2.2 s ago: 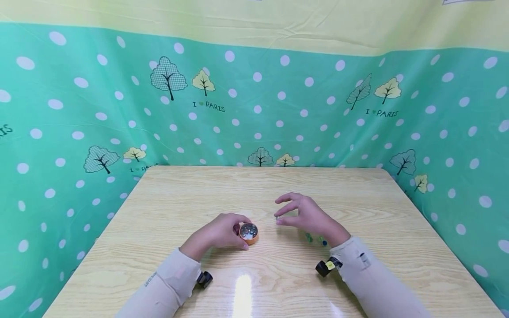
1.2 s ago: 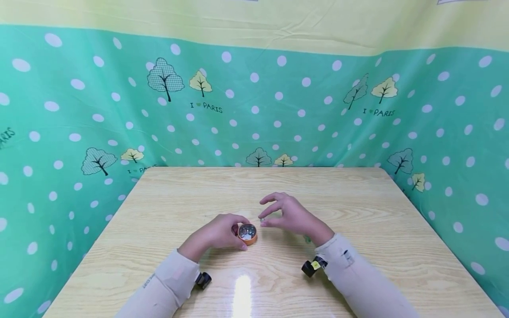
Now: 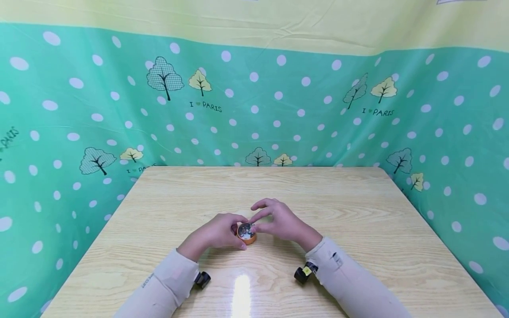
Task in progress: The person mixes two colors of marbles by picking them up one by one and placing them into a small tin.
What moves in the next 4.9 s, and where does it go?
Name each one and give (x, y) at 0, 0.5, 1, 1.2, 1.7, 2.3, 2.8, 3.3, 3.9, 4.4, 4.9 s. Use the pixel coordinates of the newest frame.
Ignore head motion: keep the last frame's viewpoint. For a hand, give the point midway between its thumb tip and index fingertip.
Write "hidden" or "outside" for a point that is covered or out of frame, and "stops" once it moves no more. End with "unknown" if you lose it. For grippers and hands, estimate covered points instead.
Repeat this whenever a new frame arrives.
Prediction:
green glass marble: (251, 226) (251, 226) (245, 234) stops
right hand: (247, 228) (247, 229) (247, 229) (249, 230) (257, 232) (271, 231) (286, 231) (299, 232) (315, 237) (317, 243) (315, 241)

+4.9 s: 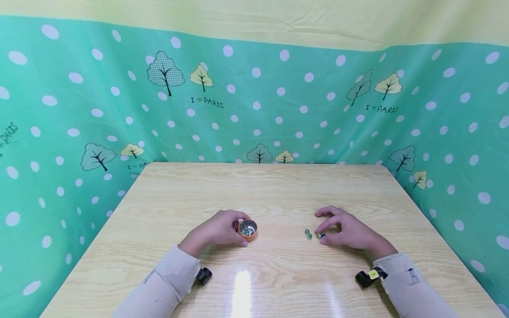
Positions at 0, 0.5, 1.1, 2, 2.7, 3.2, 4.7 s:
yellow glass marble: (319, 236) (318, 235) (317, 232) (313, 227) (299, 220) (290, 216) (258, 217)
right hand: (317, 239) (316, 238) (315, 234) (312, 230) (297, 223) (287, 219) (255, 221)

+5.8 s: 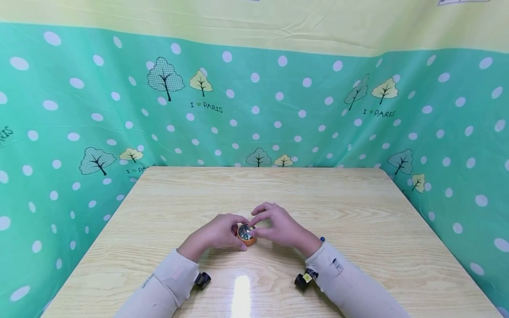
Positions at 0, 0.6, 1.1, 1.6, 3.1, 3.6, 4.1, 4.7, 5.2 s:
right hand: (247, 233) (247, 233) (248, 234) (249, 234) (271, 234) (284, 235) (299, 229) (304, 235) (304, 236)

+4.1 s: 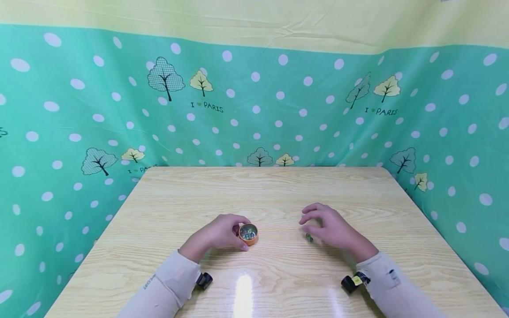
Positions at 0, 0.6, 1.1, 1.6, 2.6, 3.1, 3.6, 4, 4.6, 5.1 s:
green glass marble: (308, 236) (308, 236) (308, 235) (307, 233) (302, 228) (295, 223) (286, 219) (280, 216) (266, 219) (257, 221)
right hand: (299, 228) (305, 235) (305, 236) (305, 234) (301, 229) (293, 226) (284, 221) (279, 219) (264, 221) (254, 224)

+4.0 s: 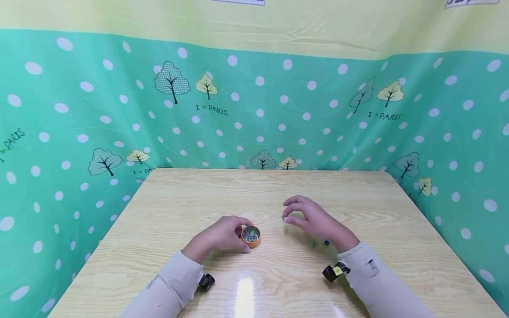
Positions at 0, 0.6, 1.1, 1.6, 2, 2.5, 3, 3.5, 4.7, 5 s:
green glass marble: (283, 219) (269, 221) (259, 223) (256, 226) (256, 227) (255, 228) (253, 238) hidden hidden hidden
right hand: (282, 221) (267, 224) (257, 226) (253, 229) (252, 230) (252, 231) (253, 230) (254, 231) (264, 235) (271, 237)

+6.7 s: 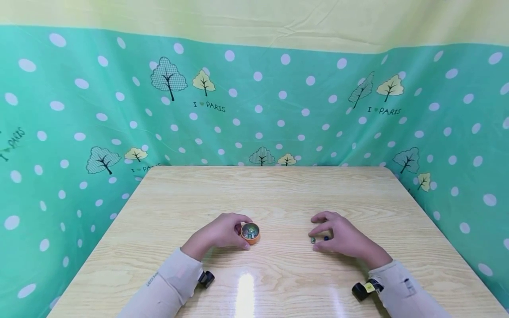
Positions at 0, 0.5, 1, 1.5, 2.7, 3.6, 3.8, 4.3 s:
green glass marble: (313, 240) (312, 240) (310, 237) (306, 237) (279, 227) (262, 220) (258, 220) (253, 221)
right hand: (309, 244) (308, 244) (307, 242) (303, 241) (276, 230) (257, 223) (254, 224) (249, 225)

